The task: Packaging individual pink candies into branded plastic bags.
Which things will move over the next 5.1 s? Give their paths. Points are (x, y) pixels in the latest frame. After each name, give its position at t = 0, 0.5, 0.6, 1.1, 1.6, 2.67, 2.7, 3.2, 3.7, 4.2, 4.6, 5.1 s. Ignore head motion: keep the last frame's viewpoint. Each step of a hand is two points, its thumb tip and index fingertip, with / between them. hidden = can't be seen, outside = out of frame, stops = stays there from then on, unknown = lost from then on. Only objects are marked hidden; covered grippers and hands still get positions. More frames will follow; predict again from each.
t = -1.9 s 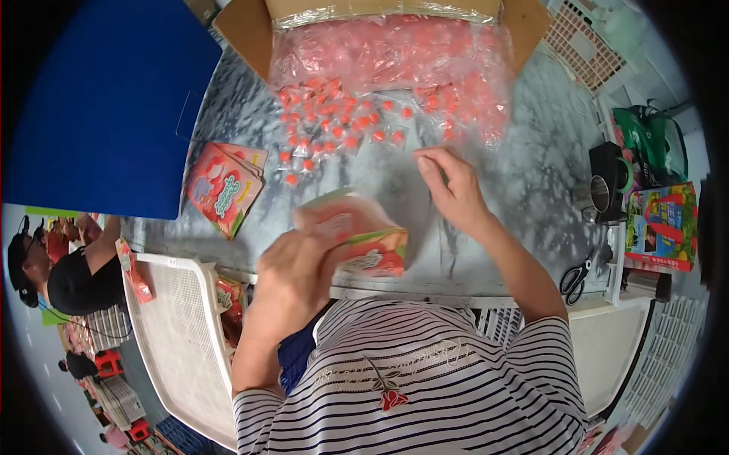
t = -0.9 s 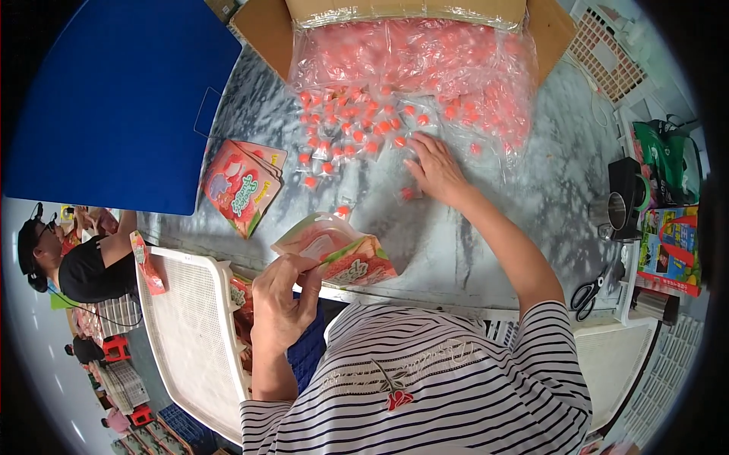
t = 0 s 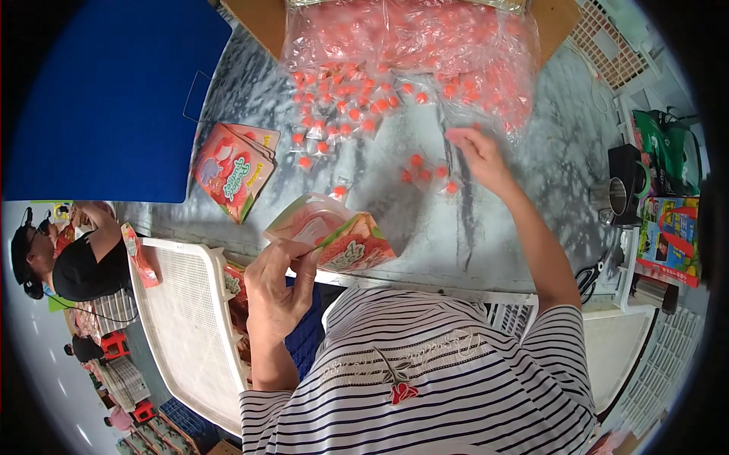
pink Peeled Fudge pouch: (334, 237) (345, 238) (339, 242) (339, 237) (360, 240) (376, 250) (375, 256) (384, 266) (381, 259) (370, 236) (386, 243) (386, 245)
left hand: (312, 253)/(307, 252) (326, 257)/(319, 255) (321, 262)/(314, 260) (323, 254)/(318, 249) (342, 257)/(342, 250) (351, 270)/(331, 231) (342, 271)/(313, 220) (358, 247)/(375, 241) (354, 249)/(375, 239) (319, 217)/(336, 216) (361, 237)/(370, 230) (349, 228)/(361, 227)
right hand: (463, 140)/(450, 132) (430, 110)/(417, 91) (425, 125)/(410, 109) (427, 190)/(433, 148) (432, 180)/(431, 173) (421, 268)/(410, 258) (426, 272)/(414, 264) (412, 312)/(399, 262) (409, 288)/(394, 250) (422, 228)/(419, 189) (420, 207)/(412, 203) (411, 211)/(407, 215)

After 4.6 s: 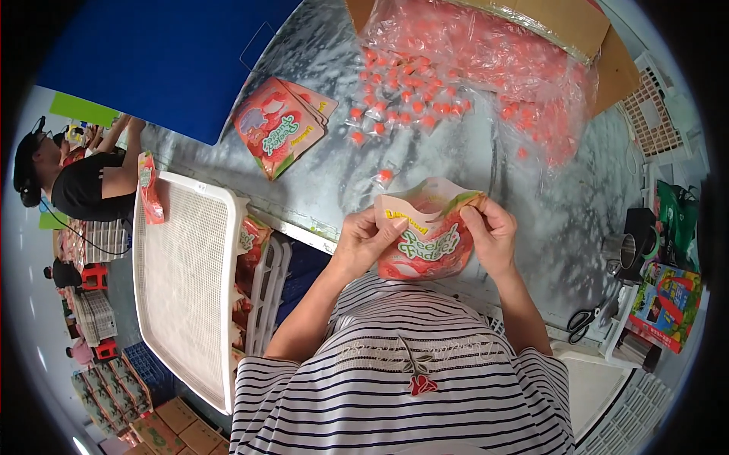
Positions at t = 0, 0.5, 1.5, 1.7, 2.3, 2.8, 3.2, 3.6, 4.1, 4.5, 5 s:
pink Peeled Fudge pouch: (426, 234) (424, 236) (414, 240) (404, 231) (195, 173) (177, 172) (172, 175) (166, 188) stops
pink Peeled Fudge pouch: (278, 126) (278, 126) (278, 126) (278, 126) (278, 126) (278, 126) (303, 124) (319, 183) (369, 225) (365, 247) (361, 265)
left hand: (402, 223)/(410, 219) (390, 212)/(399, 215) (402, 217)/(406, 210) (374, 206)/(382, 207) (147, 209)/(140, 196) (183, 195)/(163, 196) (176, 200)/(160, 201) (265, 207)/(246, 160) (340, 216)/(340, 216) (385, 258)/(405, 224) (375, 274)/(387, 252)
right hand: (464, 210)/(456, 204) (453, 212)/(446, 215) (428, 214)/(422, 207) (426, 205)/(419, 200) (198, 142)/(196, 143) (256, 139)/(263, 111) (318, 116)/(335, 105) (315, 163)/(318, 163) (406, 222)/(416, 235) (400, 236)/(416, 240) (399, 246)/(392, 245)

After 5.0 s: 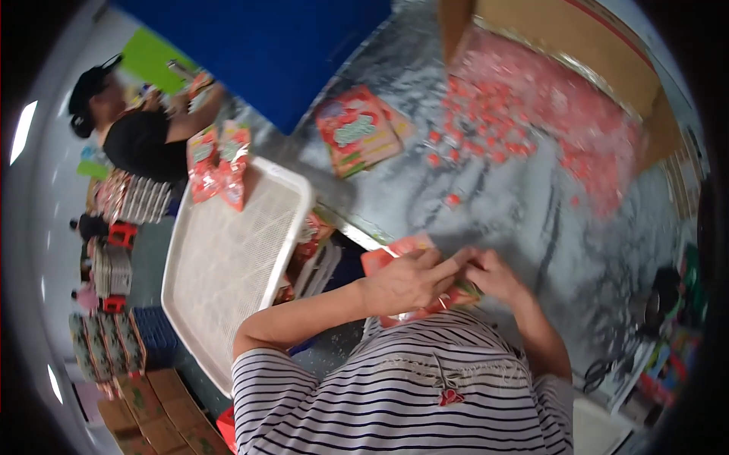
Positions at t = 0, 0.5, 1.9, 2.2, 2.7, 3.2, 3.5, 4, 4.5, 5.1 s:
pink Peeled Fudge pouch: (416, 280) (429, 269) (421, 261) (416, 264) (413, 265) (432, 260) (453, 256) (451, 257) (450, 253) (437, 256)
handful of wrapped pink candies: hidden hidden (508, 207) (508, 207) (508, 207) (489, 225) (539, 230) (490, 214) hidden hidden
left hand: (430, 289)/(446, 271) (436, 282)/(447, 270) (429, 259)/(434, 252) (423, 259)/(425, 255) (417, 258)/(420, 253) (431, 251)/(437, 245) (460, 241)/(467, 231) (467, 261)/(466, 252) (477, 267)/(478, 255) (431, 265)/(438, 256)
right hand: (455, 268)/(448, 266) (460, 268)/(453, 267) (527, 173)/(528, 163) (527, 172)/(523, 159) (542, 206)/(552, 187) (475, 238)/(478, 219) (522, 225)/(527, 222) (490, 200)/(488, 204) (497, 202)/(486, 205) (475, 263)/(464, 244)

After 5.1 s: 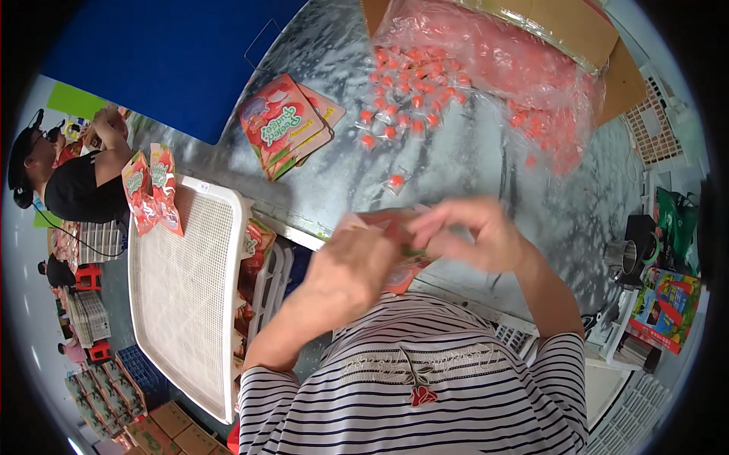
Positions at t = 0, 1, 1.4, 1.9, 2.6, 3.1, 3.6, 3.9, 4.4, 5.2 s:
pink Peeled Fudge pouch: (390, 248) (329, 240) (330, 244) (335, 253) (438, 239) (425, 239) (429, 227) (401, 219) (393, 225) (388, 232)
handful of wrapped pink candies: hidden (390, 163) (394, 175) (382, 210) (464, 184) hidden hidden hidden hidden hidden
handful of wrapped pink candies: hidden hidden hidden hidden hidden hidden hidden (446, 106) (440, 118) (448, 162)
left hand: (385, 261)/(389, 252) (319, 244)/(313, 236) (314, 249)/(310, 241) (319, 258)/(316, 252) (439, 235)/(439, 225) (450, 261)/(449, 254) (419, 248)/(426, 241) (387, 238)/(383, 228) (384, 236)/(381, 229) (376, 237)/(372, 234)
right hand: (432, 254)/(417, 233) (371, 173)/(370, 153) (404, 162)/(412, 132) (372, 216)/(370, 201) (458, 184)/(462, 158) (467, 189)/(462, 158) (445, 121)/(450, 116) (434, 115)/(447, 98) (413, 129)/(419, 108) (454, 100)/(450, 95)

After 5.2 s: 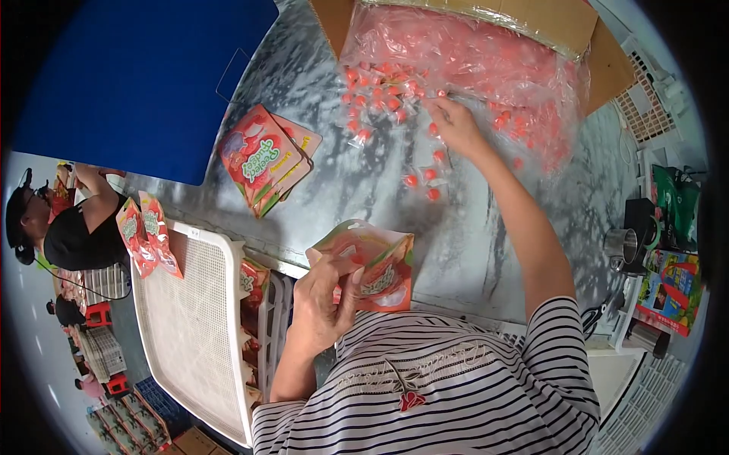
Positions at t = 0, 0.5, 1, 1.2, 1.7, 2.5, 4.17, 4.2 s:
pink Peeled Fudge pouch: (368, 266) (375, 269) (417, 273) (414, 277) (425, 272) (430, 287) (417, 274) (417, 276)
handful of wrapped pink candies: (428, 174) (416, 187) (440, 208) (420, 221) hidden hidden hidden hidden
left hand: (357, 273)/(352, 270) (366, 275)/(362, 271) (411, 277)/(404, 275) (411, 274)/(411, 266) (421, 277)/(423, 270) (420, 275)/(436, 255) (394, 253)/(398, 252) (398, 254)/(402, 251)
right hand: (426, 110)/(422, 104) (406, 202)/(406, 180) (440, 191)/(431, 185) (414, 222)/(405, 221) (454, 249)/(441, 233) (463, 303)/(455, 269) (437, 240)/(429, 234) (437, 241)/(428, 235)

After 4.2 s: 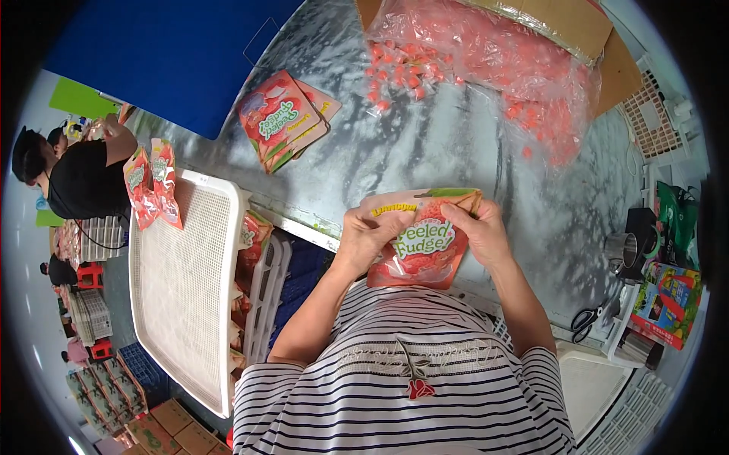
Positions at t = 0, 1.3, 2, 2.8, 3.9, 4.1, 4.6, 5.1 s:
pink Peeled Fudge pouch: (421, 239) (169, 191) (194, 191) stops
pink Peeled Fudge pouch: (278, 118) (278, 118) (278, 118) (287, 104) (396, 234) (397, 240) (401, 239) (382, 254)
pink Peeled Fudge pouch: (140, 188) (140, 188) (150, 168) (143, 175) stops
left hand: (405, 217)/(409, 216) (178, 185)/(155, 187) (153, 181)/(145, 179) (140, 174)/(135, 159) (406, 234)/(434, 208) (402, 237)/(420, 217) (398, 259)/(407, 246) (377, 255)/(375, 242)
right hand: (444, 208)/(435, 202) (220, 129)/(214, 120) (234, 124)/(235, 137) (326, 99)/(334, 97) (429, 223)/(435, 230) (425, 228)/(432, 236) (434, 212)/(432, 208) (363, 107)/(367, 80)

